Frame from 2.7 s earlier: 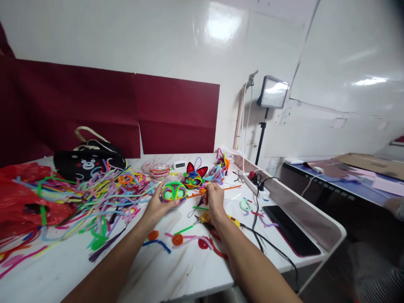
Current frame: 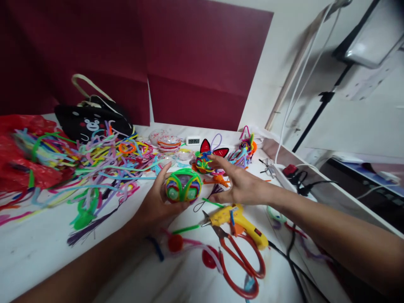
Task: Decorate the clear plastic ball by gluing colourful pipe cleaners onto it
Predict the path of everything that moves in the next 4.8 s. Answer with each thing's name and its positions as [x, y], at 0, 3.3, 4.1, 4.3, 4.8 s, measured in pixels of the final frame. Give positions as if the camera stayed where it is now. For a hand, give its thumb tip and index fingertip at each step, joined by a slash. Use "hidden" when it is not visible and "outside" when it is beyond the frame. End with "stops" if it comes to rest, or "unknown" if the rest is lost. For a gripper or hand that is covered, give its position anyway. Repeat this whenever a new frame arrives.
ball covered in green and rainbow pipe cleaners: [184, 187] [189, 187] [191, 184] stops
left hand: [192, 201]/[170, 163] [197, 199]/[183, 166] [199, 194]/[188, 167] [199, 191]/[188, 168] [198, 184]/[187, 168]

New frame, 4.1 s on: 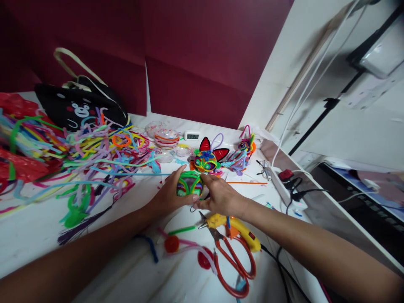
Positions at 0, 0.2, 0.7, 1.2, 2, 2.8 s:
left hand: [197, 196]/[186, 166] [197, 193]/[186, 167] [196, 185]/[185, 167] [193, 192]/[183, 165] [190, 192]/[183, 167] [189, 204]/[183, 165]
right hand: [193, 206]/[198, 186] [193, 203]/[198, 188] [190, 201]/[196, 187] [194, 202]/[197, 185] [190, 203]/[193, 181] [196, 209]/[198, 173]

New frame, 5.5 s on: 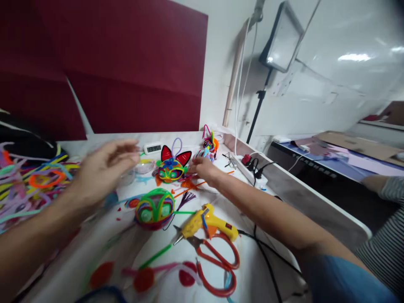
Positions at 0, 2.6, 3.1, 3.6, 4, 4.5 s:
pipe cleaner ornament with red ears and purple loop: [172, 168] [130, 173] [126, 174] [140, 166] [153, 171] [157, 173]
right hand: [188, 169]/[188, 162] [163, 186]/[154, 190] [163, 185]/[153, 189] [170, 169]/[164, 170] [172, 157]/[181, 159] [173, 158]/[183, 161]

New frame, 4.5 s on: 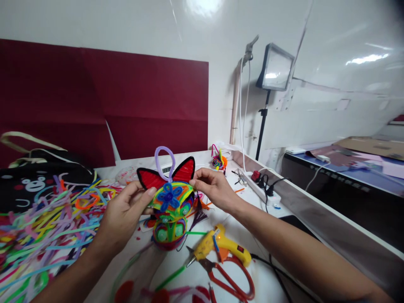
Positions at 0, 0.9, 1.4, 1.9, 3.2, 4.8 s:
pipe cleaner ornament with red ears and purple loop: [172, 195] [176, 198] [177, 202] [183, 201] [193, 172] [180, 178]
left hand: [159, 189]/[153, 191] [159, 191]/[155, 196] [156, 183]/[149, 199] [163, 190]/[162, 191] unknown
right hand: [185, 184]/[193, 184] [190, 182]/[198, 187] [189, 188]/[197, 191] [195, 185]/[202, 190] [203, 165]/[208, 170] [186, 173]/[190, 171]

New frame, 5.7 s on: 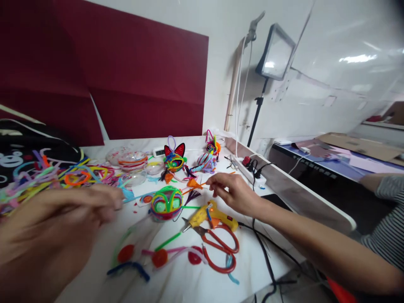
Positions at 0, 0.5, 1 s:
right hand: [218, 188]/[208, 188] [236, 284]/[214, 274] outside

